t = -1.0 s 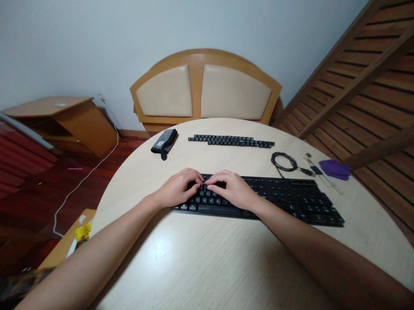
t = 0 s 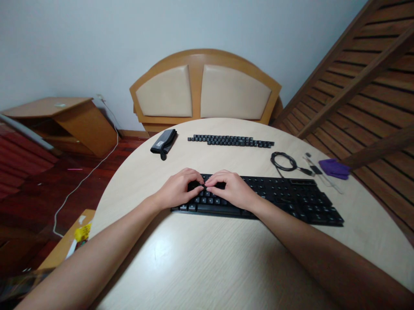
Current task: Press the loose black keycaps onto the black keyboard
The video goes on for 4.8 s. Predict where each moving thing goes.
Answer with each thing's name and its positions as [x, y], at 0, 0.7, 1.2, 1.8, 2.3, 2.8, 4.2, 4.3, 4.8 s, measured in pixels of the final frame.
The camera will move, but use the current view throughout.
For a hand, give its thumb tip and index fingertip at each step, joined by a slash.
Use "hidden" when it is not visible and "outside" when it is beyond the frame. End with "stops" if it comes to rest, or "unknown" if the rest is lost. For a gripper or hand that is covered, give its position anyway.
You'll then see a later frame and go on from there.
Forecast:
left hand: [202, 188]/[204, 187] [203, 188]/[206, 186] [204, 188]/[206, 187] [204, 188]/[205, 187] [204, 188]/[205, 188] [204, 189]/[204, 188] [211, 196]/[209, 174] stops
right hand: [207, 188]/[206, 190] [209, 188]/[205, 184] [208, 188]/[208, 188] [208, 188]/[208, 188] [208, 188]/[208, 188] [208, 189]/[207, 187] [211, 157]/[208, 146] [210, 155]/[207, 143] [209, 153]/[205, 143]

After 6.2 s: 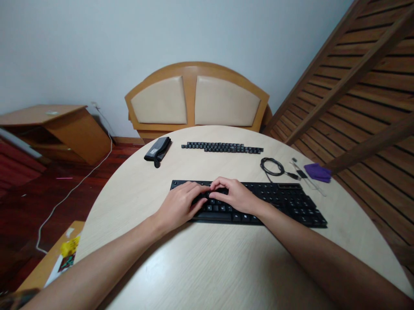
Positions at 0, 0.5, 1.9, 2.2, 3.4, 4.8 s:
black keycap: [211, 189] [202, 190] [203, 195] stops
left hand: [205, 199]/[210, 191] [199, 193]/[200, 190] [200, 198]/[204, 195] [203, 200]/[207, 197] [201, 200]/[208, 198] [199, 200]/[202, 199]

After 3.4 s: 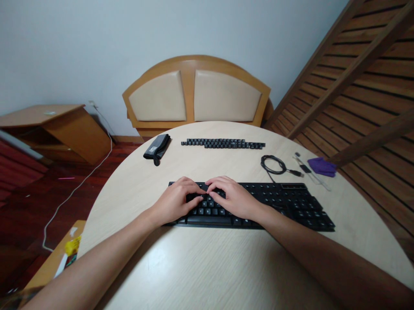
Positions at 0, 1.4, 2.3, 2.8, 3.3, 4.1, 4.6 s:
left hand: [202, 198]/[209, 195] [200, 198]/[203, 197] stops
right hand: [212, 193]/[208, 195] [209, 197]/[206, 195] [205, 198]/[203, 196] [205, 199]/[204, 197] [205, 200]/[204, 198] [209, 168]/[208, 159] [207, 151]/[206, 146]

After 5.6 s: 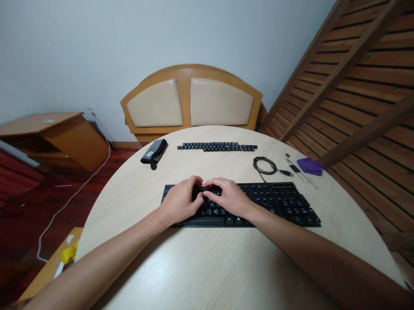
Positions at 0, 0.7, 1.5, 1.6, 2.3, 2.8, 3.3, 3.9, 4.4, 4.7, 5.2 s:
left hand: [201, 193]/[203, 184] [202, 193]/[204, 188] [203, 190]/[206, 187] [203, 190]/[206, 188] [203, 189]/[204, 190] [202, 192]/[202, 192] [202, 193]/[204, 192] [204, 193]/[203, 194] [204, 193]/[203, 194] [201, 193]/[202, 192] [196, 190]/[196, 187]
right hand: [206, 193]/[202, 188] [205, 191]/[205, 188] [209, 189]/[204, 185] [207, 189]/[204, 186] [210, 189]/[204, 187] [209, 191]/[205, 190] [207, 193]/[207, 192] [207, 194]/[207, 193] [208, 194]/[207, 192] [208, 196]/[204, 187] [214, 220]/[204, 180]

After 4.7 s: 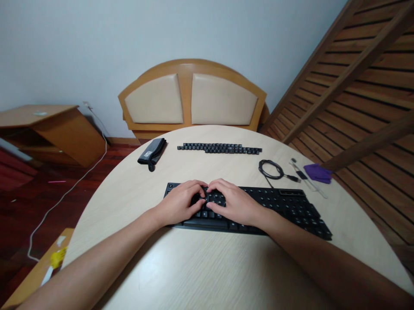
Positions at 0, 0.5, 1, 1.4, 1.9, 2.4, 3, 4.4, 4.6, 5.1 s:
black keycap: [206, 152] [206, 152] [206, 152] [208, 152] [204, 175] [205, 194] [205, 197] stops
left hand: [203, 201]/[204, 200] [197, 197]/[197, 194] [204, 158]/[206, 150] [204, 156]/[205, 152] [204, 177]/[205, 172] [204, 196]/[206, 192] [203, 200]/[206, 196] [203, 206]/[204, 194] [205, 210]/[206, 187] [205, 209]/[207, 188]
right hand: [210, 204]/[206, 194] [216, 232]/[206, 186] [217, 232]/[207, 186] [216, 233]/[206, 187] [216, 232]/[207, 186] [216, 232]/[207, 186] [216, 230]/[207, 186] [216, 220]/[203, 201] [216, 218]/[203, 201] [215, 216]/[202, 202]

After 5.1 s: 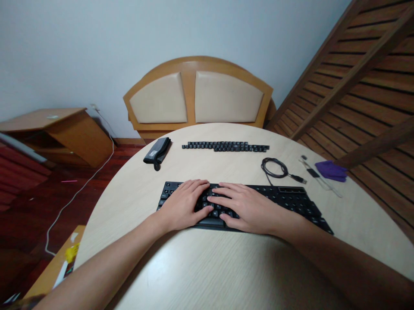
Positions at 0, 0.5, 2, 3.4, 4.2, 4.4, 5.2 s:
black keycap: [215, 150] [215, 150] [215, 150] [221, 195] [218, 202] [216, 203] [213, 199]
left hand: [212, 208]/[213, 187] [212, 208]/[213, 187] [212, 207]/[213, 187] [212, 208]/[215, 189] [213, 205]/[218, 199] [212, 206]/[215, 201] [210, 204]/[216, 196]
right hand: [222, 215]/[208, 201] [222, 215]/[209, 202] [215, 157]/[216, 146] [222, 197]/[218, 193] [219, 205]/[221, 202] [216, 207]/[217, 203] [220, 205]/[217, 199]

